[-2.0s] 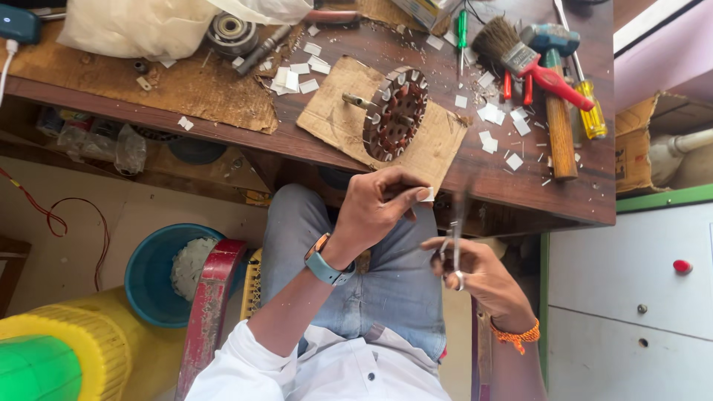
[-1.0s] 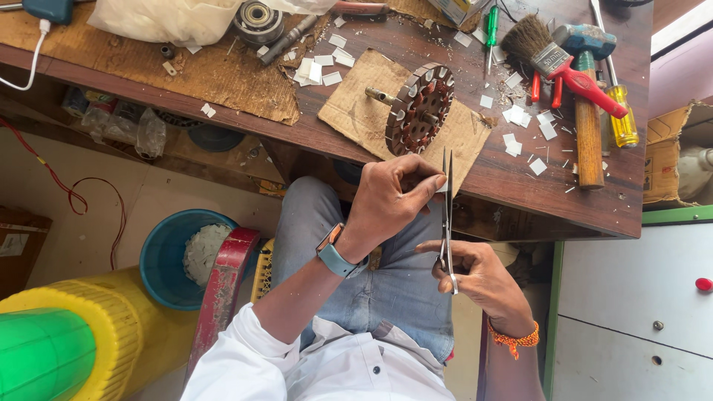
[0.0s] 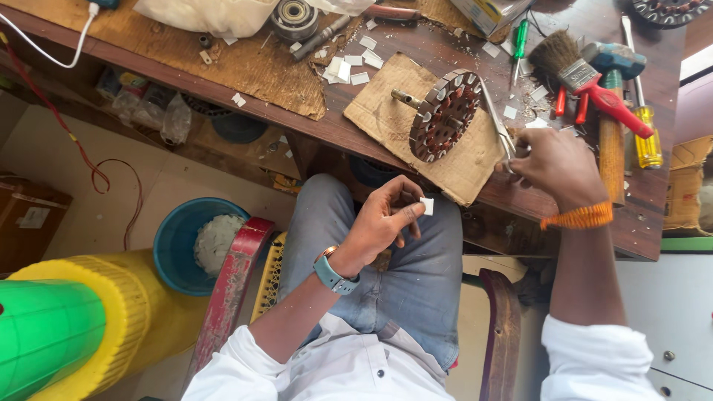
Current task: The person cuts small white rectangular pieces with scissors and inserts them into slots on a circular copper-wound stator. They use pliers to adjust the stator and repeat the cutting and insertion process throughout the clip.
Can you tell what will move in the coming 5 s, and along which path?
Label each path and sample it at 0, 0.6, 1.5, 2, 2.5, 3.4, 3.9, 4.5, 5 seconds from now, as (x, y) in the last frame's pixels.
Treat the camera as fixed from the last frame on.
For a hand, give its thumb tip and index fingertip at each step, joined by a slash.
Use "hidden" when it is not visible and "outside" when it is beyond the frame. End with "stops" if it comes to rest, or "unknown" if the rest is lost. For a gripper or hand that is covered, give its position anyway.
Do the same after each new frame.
steel scissors: (500, 130) (576, 102) stops
copper-wound stator with white slot inserts: (444, 115) (444, 115) (444, 115) (444, 115) (464, 109) (465, 115) (472, 114) (478, 116) (484, 110)
small white paper piece: (427, 206) (476, 205) (535, 245) (579, 158) (592, 85) (493, 82) hidden hidden hidden
small brown cardboard mat: (426, 127) (426, 127) (426, 127) (426, 127) (442, 118) (451, 120) stops
left hand: (428, 212)/(429, 206) (474, 206)/(470, 204) (558, 249)/(517, 253) (504, 156)/(487, 123) (515, 128)/(498, 95) (476, 115)/(482, 61) (463, 117)/(468, 64) (483, 123)/(496, 72) (481, 117)/(493, 63)
right hand: (512, 166)/(518, 150) (482, 211)/(481, 197) (522, 260)/(540, 247) (583, 173)/(585, 174) (591, 93)/(590, 93) (497, 91)/(500, 83) (484, 95)/(490, 86) (509, 113)/(513, 100) (505, 104)/(501, 85)

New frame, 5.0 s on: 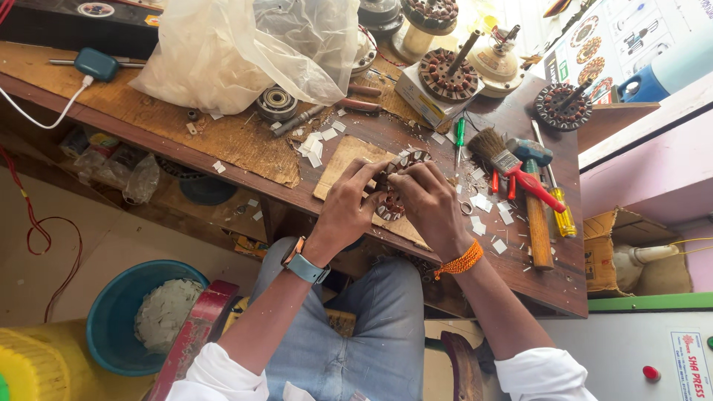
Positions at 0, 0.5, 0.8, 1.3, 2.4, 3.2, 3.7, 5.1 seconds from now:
steel scissors: (458, 192) (458, 192) (458, 192) (458, 192) (458, 192) (458, 192) (463, 193) (470, 272)
copper-wound stator with white slot inserts: (399, 186) (400, 183) (413, 191) (431, 178) (422, 181) stops
small white paper piece: hidden hidden hidden hidden hidden hidden (302, 203) (453, 235)
left hand: (381, 197)/(386, 162) (384, 193)/(385, 161) (410, 182)/(394, 167) (422, 171)/(409, 156) (372, 166)/(375, 149) (330, 216)/(328, 203) (306, 204)/(306, 196) (451, 232)/(452, 231)
right hand: (397, 189)/(391, 177) (392, 194)/(394, 177) (451, 205)/(439, 202) (459, 201)/(450, 197) (462, 205)/(451, 202) (490, 207)/(489, 204) (471, 218)/(476, 190) (450, 336)/(428, 298)

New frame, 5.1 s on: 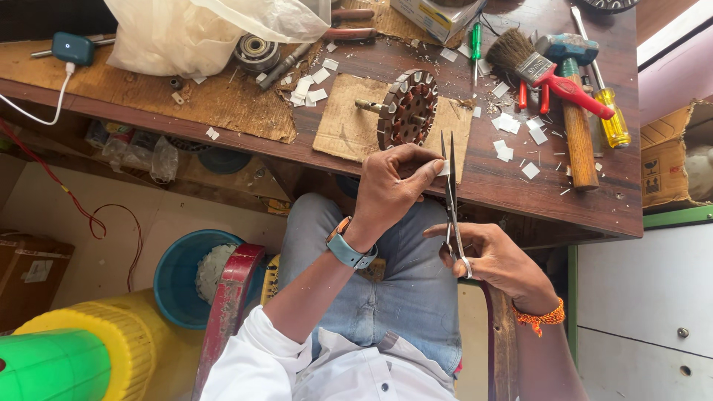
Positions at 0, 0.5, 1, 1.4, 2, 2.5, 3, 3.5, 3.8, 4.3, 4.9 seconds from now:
steel scissors: (452, 206) (456, 200) (456, 195) (494, 154) (456, 125) stops
copper-wound stator with white slot inserts: (408, 111) (408, 111) (408, 111) (408, 111) (408, 111) (408, 111) (408, 111) (408, 111) (408, 111) (386, 121) (397, 100)
small white paper piece: (442, 167) (445, 160) (447, 158) (388, 159) (404, 209) (423, 225) (415, 228) (432, 199) (407, 142) (383, 108) hidden
left hand: (439, 164)/(441, 164) (442, 156)/(443, 156) (445, 153)/(447, 155) (385, 161)/(388, 158) (401, 212)/(395, 212) (419, 234)/(418, 216) (426, 233)/(402, 232) (419, 195)/(413, 199) (387, 152)/(363, 120) (384, 129)/(375, 100) (403, 107)/(376, 92)
right hand: (446, 275)/(428, 239) (441, 264)/(429, 231) (446, 261)/(440, 246) (483, 179)/(505, 141) (409, 210)/(407, 193) (423, 225)/(425, 223) (419, 244)/(422, 227) (440, 205)/(442, 205) (412, 149)/(414, 144) (386, 111)/(386, 105) (402, 132)/(404, 108)

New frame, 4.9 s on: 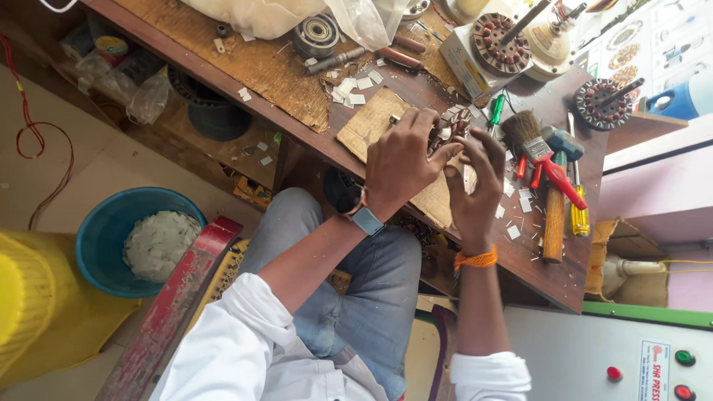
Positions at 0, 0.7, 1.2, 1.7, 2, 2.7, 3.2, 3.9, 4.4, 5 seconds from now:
copper-wound stator with white slot inserts: (446, 134) (451, 142) (447, 143) (446, 146) (456, 161) (515, 156) (564, 71) (540, 42) stops
rusty copper-wound stator: (499, 45) (499, 45) (499, 45) (499, 45) (499, 45) (499, 45) (499, 45) (487, 23) (445, 0) (356, 99)
left hand: (453, 142)/(432, 120) (448, 140)/(432, 110) (440, 140)/(425, 130) (445, 142)/(428, 128) (443, 172)/(444, 145) (412, 226)/(426, 204) (343, 223)/(347, 217) (347, 263)/(348, 257) (291, 226)/(287, 217) (231, 186)/(239, 192)
right hand: (443, 163)/(453, 143) (482, 171)/(479, 165) (479, 171)/(476, 163) (478, 175)/(474, 169) (500, 164)/(494, 156) (539, 134)/(546, 124) (584, 57)/(587, 73) outside outside (384, 97)/(380, 57)

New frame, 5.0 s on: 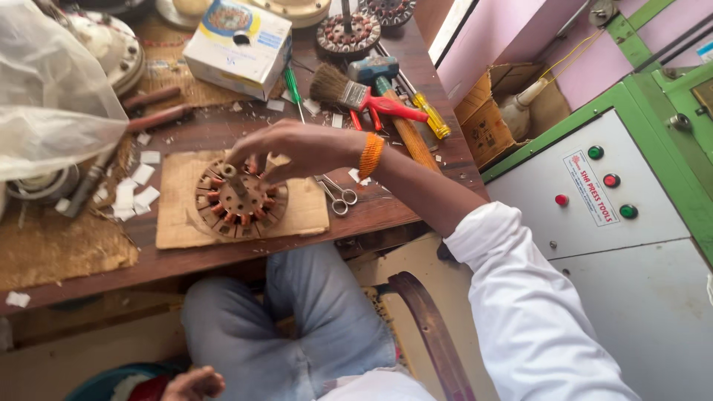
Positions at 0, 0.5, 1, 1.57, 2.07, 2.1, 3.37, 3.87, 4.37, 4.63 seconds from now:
teal-handled pliers: hidden hidden hidden hidden hidden hidden hidden hidden outside (261, 272)
left hand: (205, 345)/(217, 339) (225, 280)/(225, 279) (286, 207)/(279, 208) (151, 354)/(160, 347) (159, 332)/(164, 329) (170, 327)/(174, 324) outside outside outside (256, 338)/(265, 330)
right hand: (260, 181)/(228, 157) (496, 255)/(488, 255) (426, 320)/(430, 302) (463, 307)/(464, 308) (445, 309)/(447, 308) (443, 308)/(444, 307) unknown

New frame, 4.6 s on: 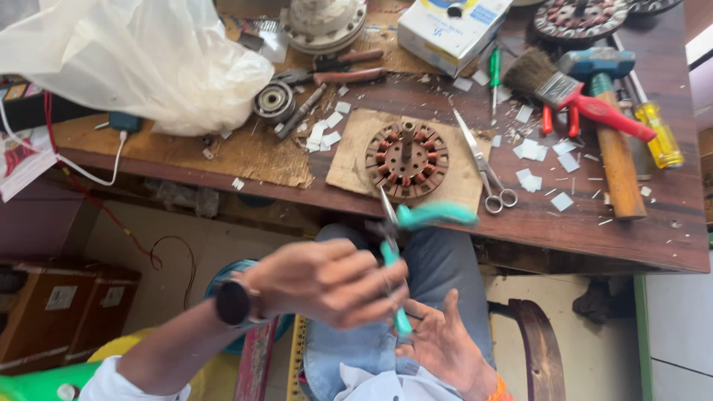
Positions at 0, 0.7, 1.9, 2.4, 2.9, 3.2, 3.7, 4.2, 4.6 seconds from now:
rusty copper-wound stator: (407, 160) (407, 160) (410, 182) (407, 186) (409, 178) (410, 177) (411, 178) (399, 172) (398, 161)
teal-handled pliers: (398, 232) (459, 300) (459, 295) (447, 243) (442, 230) (443, 229) (443, 232) (462, 255) (553, 259)
left hand: (375, 283)/(384, 281) (365, 188)/(367, 178) (413, 202)/(414, 184) (413, 212)/(424, 190) (415, 200)/(419, 180) (415, 200)/(417, 182) (416, 199)/(420, 181) (401, 187)/(400, 167) (399, 174)/(405, 146)
right hand: (458, 296)/(404, 310) (468, 316)/(448, 288) (453, 323)/(440, 273) (427, 260)/(427, 247) (422, 245)/(420, 230) (426, 249)/(420, 227) (418, 243)/(417, 237) (450, 261)/(444, 238) (536, 270)/(548, 243)

